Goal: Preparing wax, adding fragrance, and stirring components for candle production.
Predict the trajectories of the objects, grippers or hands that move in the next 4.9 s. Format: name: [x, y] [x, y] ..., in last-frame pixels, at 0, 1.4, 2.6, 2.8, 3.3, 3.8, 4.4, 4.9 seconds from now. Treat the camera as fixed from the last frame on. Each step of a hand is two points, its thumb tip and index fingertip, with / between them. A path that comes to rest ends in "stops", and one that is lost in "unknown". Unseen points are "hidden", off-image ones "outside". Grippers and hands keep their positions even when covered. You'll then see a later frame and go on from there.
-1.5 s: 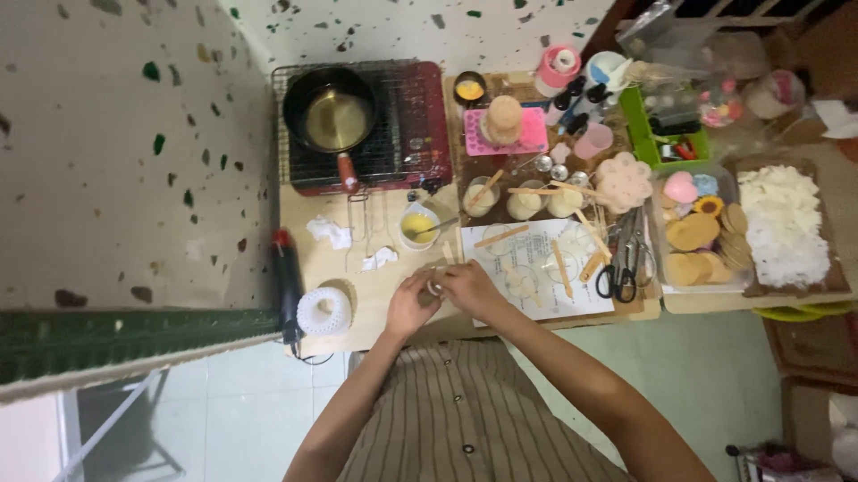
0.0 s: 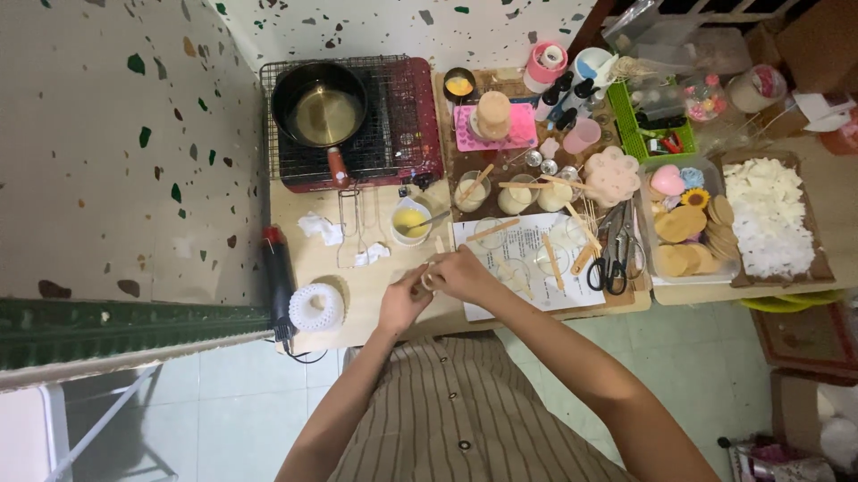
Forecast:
long metal spoon: [430, 220] [430, 220] [408, 226] [408, 225] [410, 222] [406, 221] [415, 229] [416, 228]
left hand: [431, 296]/[425, 263] [425, 288]/[417, 258] [418, 250]/[383, 221] stops
right hand: [433, 280]/[440, 280] [572, 256]/[571, 250] [407, 226]/[409, 224] [404, 225]/[403, 222] [412, 223]/[406, 219] [407, 222]/[401, 217] [419, 225]/[416, 221] [423, 225]/[419, 220]

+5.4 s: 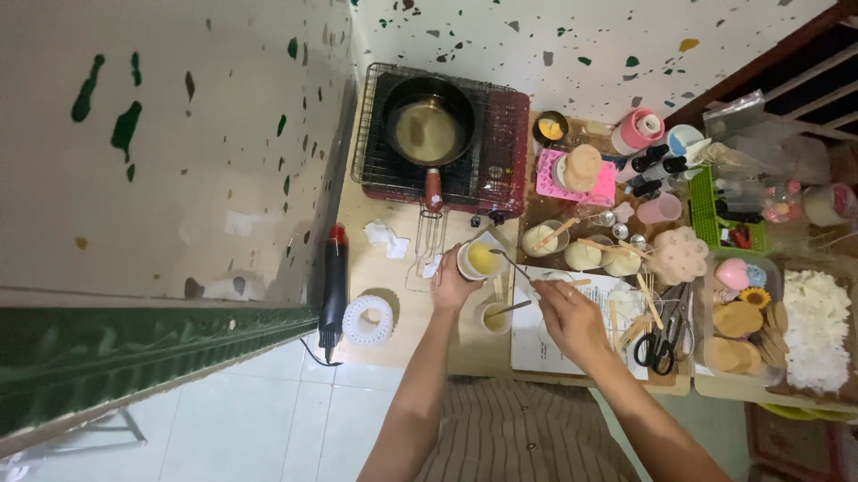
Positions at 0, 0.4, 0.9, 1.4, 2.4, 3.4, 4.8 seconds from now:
translucent pouring jug of yellow wax: [480, 258] [480, 257] [486, 257] [489, 254] [565, 235] [772, 202] outside
long metal spoon: [516, 268] [518, 280] [530, 280] [671, 322] hidden hidden hidden
left hand: [482, 282]/[460, 244] [484, 281]/[459, 242] [489, 278]/[469, 241] [492, 273]/[471, 249] [560, 265]/[533, 230] [789, 255]/[747, 206] outside
right hand: [542, 300]/[536, 283] [543, 324]/[537, 306] [558, 316]/[554, 305] [684, 356]/[684, 351] [602, 301]/[618, 262] [692, 227]/[705, 212] [827, 282]/outside

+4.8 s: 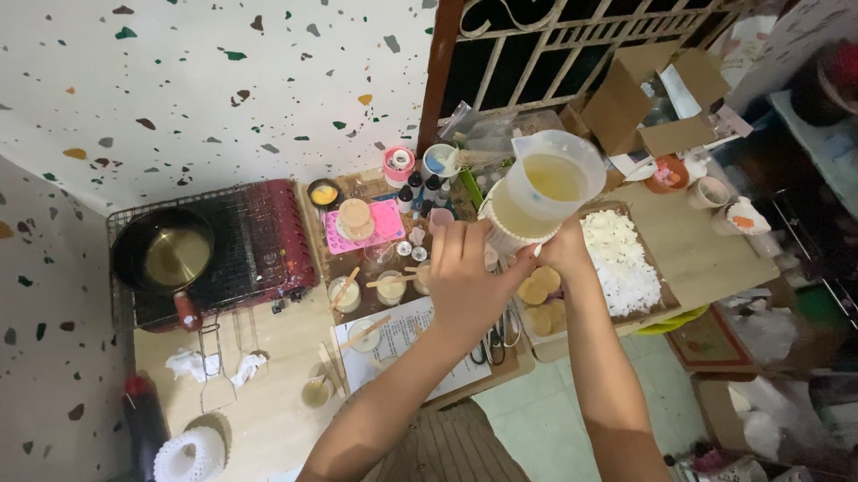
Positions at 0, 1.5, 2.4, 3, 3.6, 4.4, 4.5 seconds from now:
translucent pouring jug of yellow wax: [543, 187] [504, 249] [474, 246] [472, 245] [482, 231] [489, 238] [487, 240]
left hand: [531, 250]/[490, 227] [505, 293]/[473, 260] [489, 280]/[474, 258] [486, 280]/[473, 262] [493, 272]/[461, 244] [509, 273]/[468, 250] [505, 275]/[467, 254]
right hand: [512, 247]/[527, 200] [497, 283]/[502, 251] [486, 271]/[482, 247] [483, 269]/[480, 249] [483, 261]/[481, 234] [493, 270]/[493, 244] [491, 272]/[490, 245]

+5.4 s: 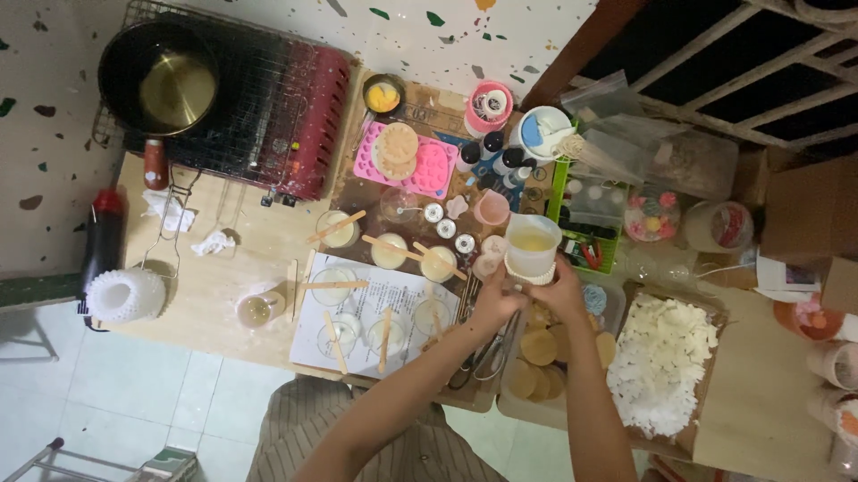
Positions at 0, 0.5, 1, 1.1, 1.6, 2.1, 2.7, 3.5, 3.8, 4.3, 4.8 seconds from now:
translucent pouring jug of yellow wax: [531, 248] [566, 252] [455, 250] [431, 246] [289, 218] [138, 224] [57, 241] [136, 341] [185, 345] [245, 293] [266, 240]
left hand: [523, 298]/[518, 257] [556, 323]/[514, 242] [438, 335]/[359, 247] [402, 348]/[316, 251] [249, 378]/[87, 291] [128, 365]/outside [71, 337]/outside [163, 360]/[108, 328] [205, 358]/[152, 325] [260, 311]/[219, 276] [280, 263]/[243, 225]
right hand: [523, 285]/[535, 252] [527, 281]/[553, 244] [460, 268]/[488, 217] [429, 266]/[458, 207] [318, 288]/[345, 159] [207, 294]/[208, 169] [112, 279]/[124, 207] [230, 273]/[233, 243] [270, 213]/[267, 205] [350, 302]/[354, 282] [341, 342]/[344, 327]

